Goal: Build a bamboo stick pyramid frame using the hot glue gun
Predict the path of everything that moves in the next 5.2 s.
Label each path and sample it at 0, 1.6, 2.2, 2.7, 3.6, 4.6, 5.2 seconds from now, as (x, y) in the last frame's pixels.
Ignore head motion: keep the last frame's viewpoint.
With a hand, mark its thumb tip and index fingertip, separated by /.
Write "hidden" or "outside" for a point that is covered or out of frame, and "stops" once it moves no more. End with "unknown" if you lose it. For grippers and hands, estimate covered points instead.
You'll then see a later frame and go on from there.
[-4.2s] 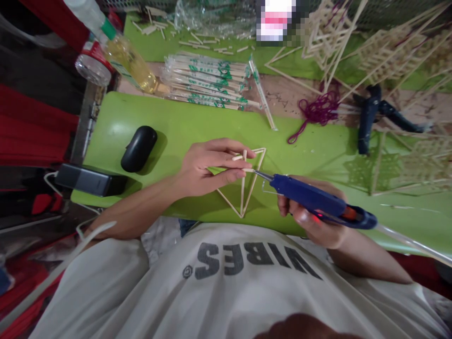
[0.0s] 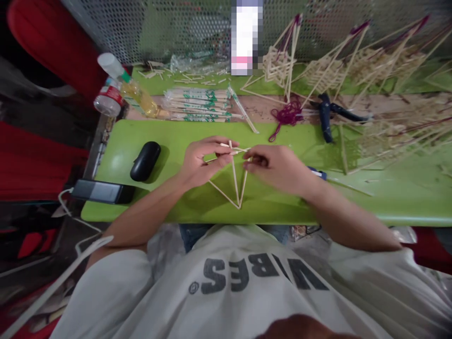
bamboo stick pyramid frame: (232, 175) (227, 171) (228, 170) (227, 170) (225, 168) (224, 165) (222, 164)
single bamboo stick: (234, 148) hidden (222, 145) (229, 140) (226, 149) stops
left hand: (235, 161)/(238, 154) (231, 161)/(234, 154) (231, 166)/(234, 157) (228, 164)/(232, 155) (226, 163)/(228, 159) (228, 170)/(231, 152) (231, 168)/(232, 150)

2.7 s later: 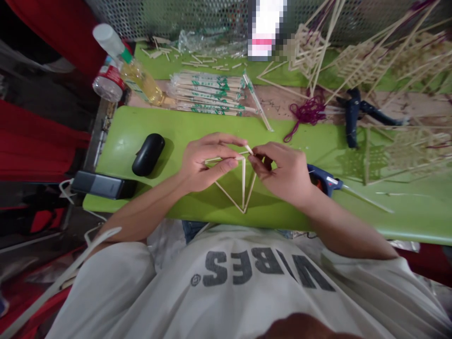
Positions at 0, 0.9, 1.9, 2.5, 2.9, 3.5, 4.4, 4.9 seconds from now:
single bamboo stick: (249, 150) (244, 159) (244, 159) (243, 158) (245, 159) (250, 155) (254, 152) (255, 151)
left hand: (241, 170)/(245, 160) (239, 170)/(240, 163) (241, 179)/(246, 159) (245, 179)/(248, 157) (245, 182)/(248, 155) (247, 184)/(250, 152) (249, 188)/(252, 156) (243, 191)/(253, 148)
right hand: (254, 158)/(249, 160) (256, 164)/(249, 166) (254, 162)/(249, 163) (253, 163)/(249, 163) (255, 161)/(251, 162) (259, 158)/(254, 156) (265, 155)/(260, 152) (269, 167)/(271, 172)

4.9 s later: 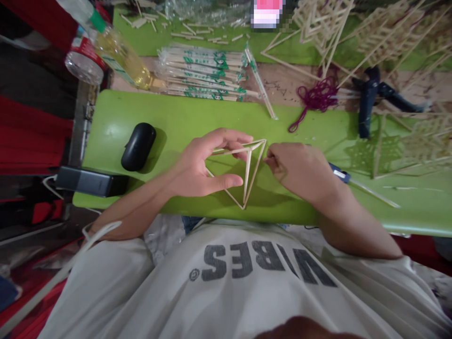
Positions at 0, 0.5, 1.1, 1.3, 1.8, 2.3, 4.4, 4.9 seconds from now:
bamboo stick pyramid frame: (240, 169) (240, 171) (241, 174) (240, 174) (239, 175) (239, 176) (240, 182) (240, 182)
right hand: (271, 160)/(273, 166) (264, 190)/(265, 190) (243, 174)/(251, 137) (243, 178)/(249, 139) (244, 181)/(251, 137) (246, 181)/(249, 142) unknown

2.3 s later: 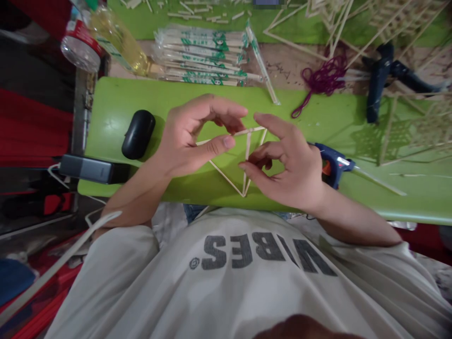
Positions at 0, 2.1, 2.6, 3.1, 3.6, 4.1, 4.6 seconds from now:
left hand: (236, 158)/(244, 114) (187, 103)/(186, 82) (203, 100)/(200, 84) (202, 135)/(199, 99) (267, 233)/(268, 243) (253, 218)/(258, 231) (242, 211)/(247, 223)

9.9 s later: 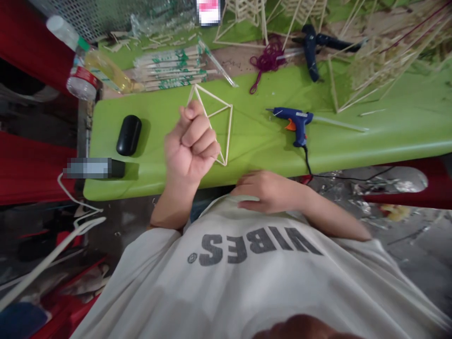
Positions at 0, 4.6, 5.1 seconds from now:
left hand: (178, 95)/(193, 122) (163, 77)/(166, 75) (160, 75)/(165, 74)

